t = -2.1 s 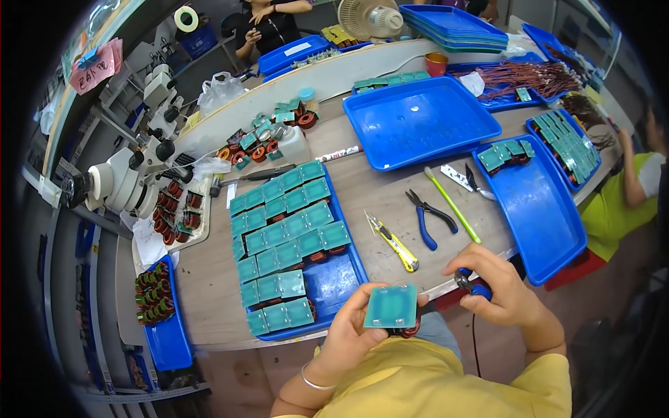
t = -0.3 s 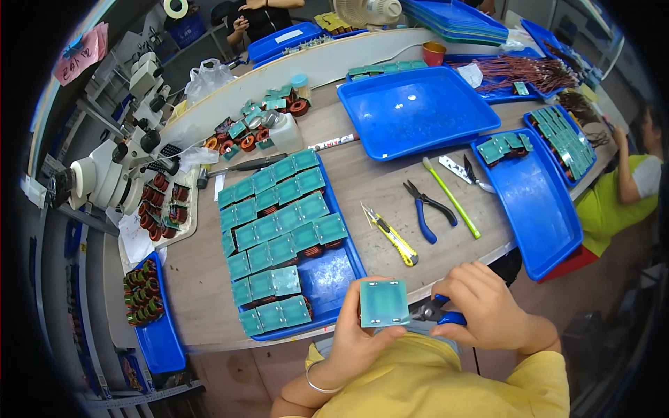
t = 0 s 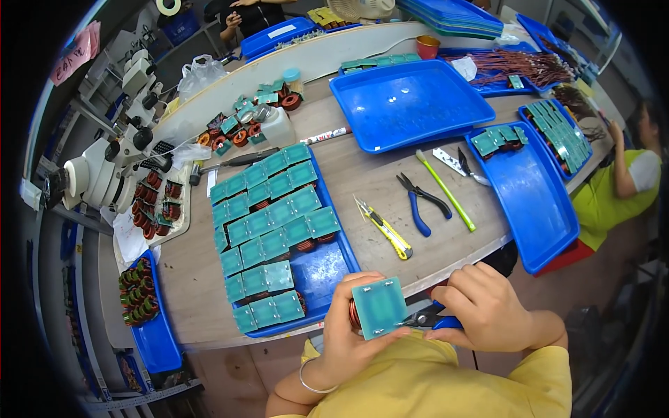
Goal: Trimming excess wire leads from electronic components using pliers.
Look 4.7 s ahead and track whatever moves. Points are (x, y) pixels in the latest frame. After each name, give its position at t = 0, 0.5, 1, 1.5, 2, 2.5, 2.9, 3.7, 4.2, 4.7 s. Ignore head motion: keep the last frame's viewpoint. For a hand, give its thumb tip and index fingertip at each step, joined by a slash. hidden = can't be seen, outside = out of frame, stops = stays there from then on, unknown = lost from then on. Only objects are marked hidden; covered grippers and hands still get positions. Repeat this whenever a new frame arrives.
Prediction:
blue-handled flush cutters: (433, 319) (440, 318) (440, 311) (448, 303) (446, 308) (444, 308) (443, 309) (440, 321) (438, 330) (436, 303)
green board with copper coil: (378, 308) (402, 316) (425, 311) (442, 332) (436, 329) (440, 326) (444, 327) (427, 312) (425, 311) (402, 293)
left hand: (415, 333)/(377, 282) (423, 334)/(388, 283) (426, 325)/(404, 282) (432, 351)/(417, 301) (430, 354)/(415, 305) (430, 349)/(416, 300) (433, 350)/(422, 302) (425, 336)/(413, 285) (425, 347)/(413, 290) (405, 321)/(393, 272)
right hand: (427, 339)/(441, 296) (434, 340)/(449, 298) (429, 327)/(446, 297) (436, 322)/(457, 288) (436, 327)/(457, 290) (427, 329)/(449, 292) (430, 330)/(453, 294) (427, 342)/(446, 304) (429, 349)/(448, 312) (417, 328)/(435, 298)

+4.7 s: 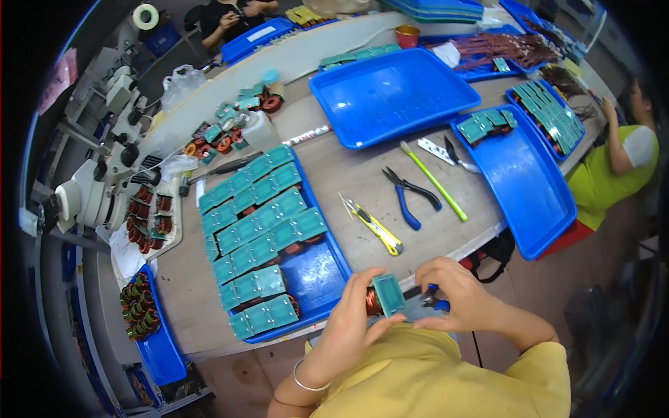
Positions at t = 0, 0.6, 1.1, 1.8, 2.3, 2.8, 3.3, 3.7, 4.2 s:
blue-handled flush cutters: (432, 299) (525, 179) (483, 209) (388, 267) (449, 263) (462, 299) (473, 267) (431, 300) (429, 315)
green board with copper coil: (386, 296) (498, 166) (524, 118) (513, 113) stops
green board with copper coil: (282, 309) (284, 309) (286, 309) (331, 332) (369, 299) (377, 284) (358, 278) (360, 294) (365, 313)
left hand: (401, 318)/(384, 269) (339, 319)/(309, 274) (302, 322)/(280, 291) (353, 353)/(341, 309) (369, 327)/(346, 281) (387, 318)/(358, 268) (365, 300)/(359, 249) (398, 320)/(370, 262) (407, 331)/(369, 278)
right hand: (413, 326)/(430, 294) (494, 190)/(516, 177) (525, 113)/(538, 112) (381, 310)/(380, 285) (406, 312)/(427, 270) (389, 319)/(435, 291) (443, 294)/(443, 266) (423, 324)/(428, 273) (425, 334)/(430, 290)

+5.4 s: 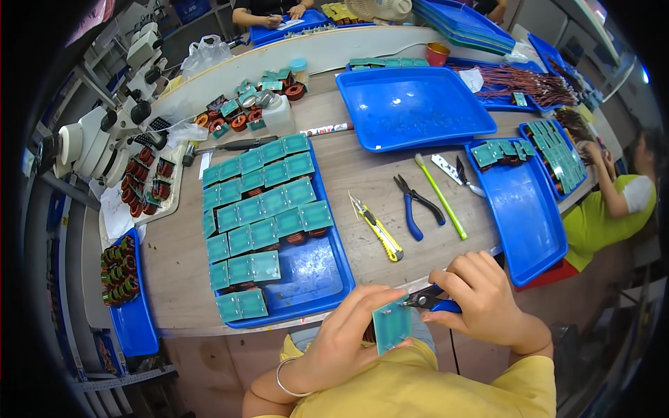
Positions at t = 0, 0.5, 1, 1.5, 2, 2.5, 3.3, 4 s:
blue-handled flush cutters: (431, 299) (424, 292) (422, 299) (420, 301) (423, 329) (422, 328) (429, 298) hidden
green board with copper coil: (391, 324) (390, 314) (397, 318) (396, 318) (388, 309) (387, 309) (403, 296) (497, 173)
left hand: (412, 347)/(401, 293) (409, 339)/(396, 286) (412, 345)/(404, 288) (411, 346)/(405, 288) (409, 346)/(392, 280) (410, 347)/(394, 281) (419, 322)/(397, 261) (278, 289)/(257, 264)
right hand: (420, 322)/(439, 280) (417, 309)/(434, 278) (410, 322)/(430, 284) (413, 322)/(430, 287) (415, 350)/(431, 309) (415, 347)/(431, 309) (404, 317)/(412, 285) (487, 181)/(507, 165)

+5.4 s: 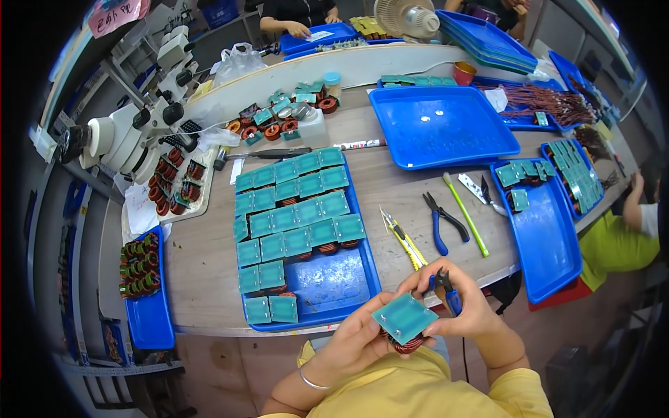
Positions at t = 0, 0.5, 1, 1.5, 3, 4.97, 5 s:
blue-handled flush cutters: (446, 291) (456, 299) (448, 307) (435, 332) (453, 323) (440, 314) (439, 317)
green board with copper coil: (405, 320) (415, 308) (386, 300) (392, 316) (437, 339) (429, 317) (428, 318)
left hand: (369, 317)/(407, 300) (407, 341)/(399, 288) (401, 327)/(387, 277) (414, 347)/(386, 290) (431, 370)/(429, 316) (429, 355)/(424, 304) (430, 355)/(424, 303)
right hand: (420, 334)/(423, 286) (409, 333)/(442, 287) (430, 328)/(439, 292) (428, 350)/(440, 313) (445, 340)/(464, 306) (428, 332)/(447, 308) (428, 335)/(447, 310)

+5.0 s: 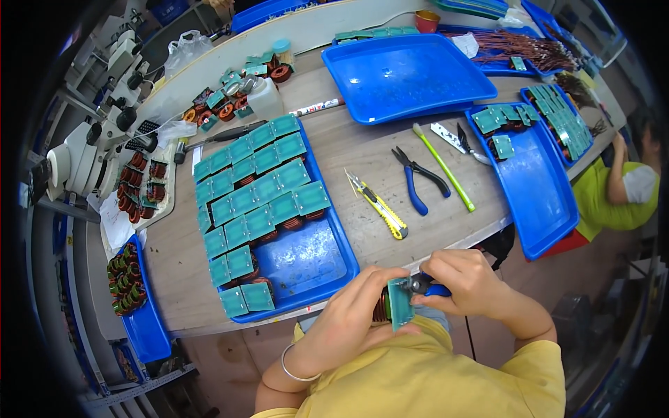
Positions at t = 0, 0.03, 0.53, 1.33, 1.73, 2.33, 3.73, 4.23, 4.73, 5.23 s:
blue-handled flush cutters: (424, 284) (423, 288) (427, 318) (423, 309) (464, 293) hidden (453, 262) (440, 298) (475, 259) (426, 300)
green board with copper coil: (398, 302) (397, 303) (390, 303) (393, 295) (431, 299) (529, 144) (516, 142) stops
green board with copper coil: (258, 297) (258, 297) (258, 297) (258, 297) (258, 297) (257, 299) (381, 271) (378, 269) (361, 268) (349, 298)
left hand: (417, 334)/(402, 276) (417, 333)/(402, 275) (412, 339)/(394, 273) (415, 327)/(396, 269) (442, 343)/(425, 261) (278, 318)/(259, 284) (371, 293)/(356, 256) (401, 310)/(371, 244) (363, 289)/(365, 236) (403, 325)/(364, 254)
right hand: (413, 306)/(432, 277) (413, 310)/(432, 279) (419, 341)/(434, 299) (415, 325)/(427, 292) (427, 317)/(444, 286) (520, 143)/(541, 134) (409, 304)/(407, 257) (380, 300)/(410, 265) (468, 284)/(450, 234) (415, 326)/(422, 271)

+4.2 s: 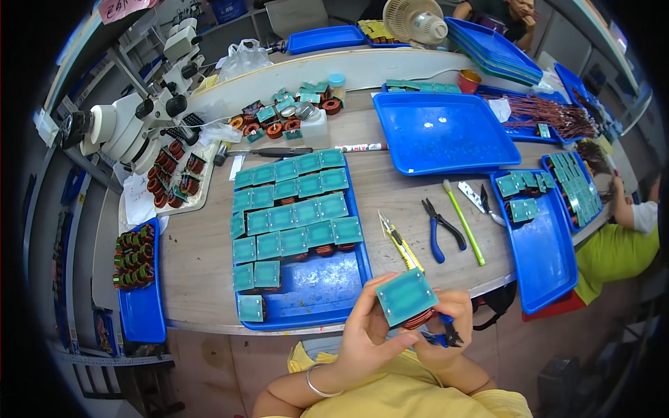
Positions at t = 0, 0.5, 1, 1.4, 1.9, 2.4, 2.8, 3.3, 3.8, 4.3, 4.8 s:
blue-handled flush cutters: (447, 332) (482, 303) (436, 332) (433, 344) (432, 335) (431, 345) (431, 344) (445, 323) (444, 328) (438, 329) (437, 333)
green board with copper coil: (407, 299) (394, 296) (383, 318) (388, 331) (393, 320) (402, 327) (403, 326) (408, 343) (413, 350) stops
left hand: (416, 337)/(398, 280) (390, 314)/(392, 273) (417, 349)/(391, 287) (414, 362)/(396, 299) (415, 350)/(400, 298) (416, 365)/(405, 299) (416, 361)/(407, 299) (418, 384)/(413, 314) (418, 386)/(420, 318) (424, 375)/(424, 315) (421, 379)/(423, 317)
right hand: (394, 329)/(428, 302) (474, 321)/(464, 281) (424, 354)/(437, 308) (427, 363)/(443, 322) (425, 351)/(442, 323) (421, 365)/(438, 325) (422, 361)/(440, 324) (433, 340)/(455, 307) (434, 347)/(456, 310) (427, 350)/(451, 314) (426, 348)/(452, 319)

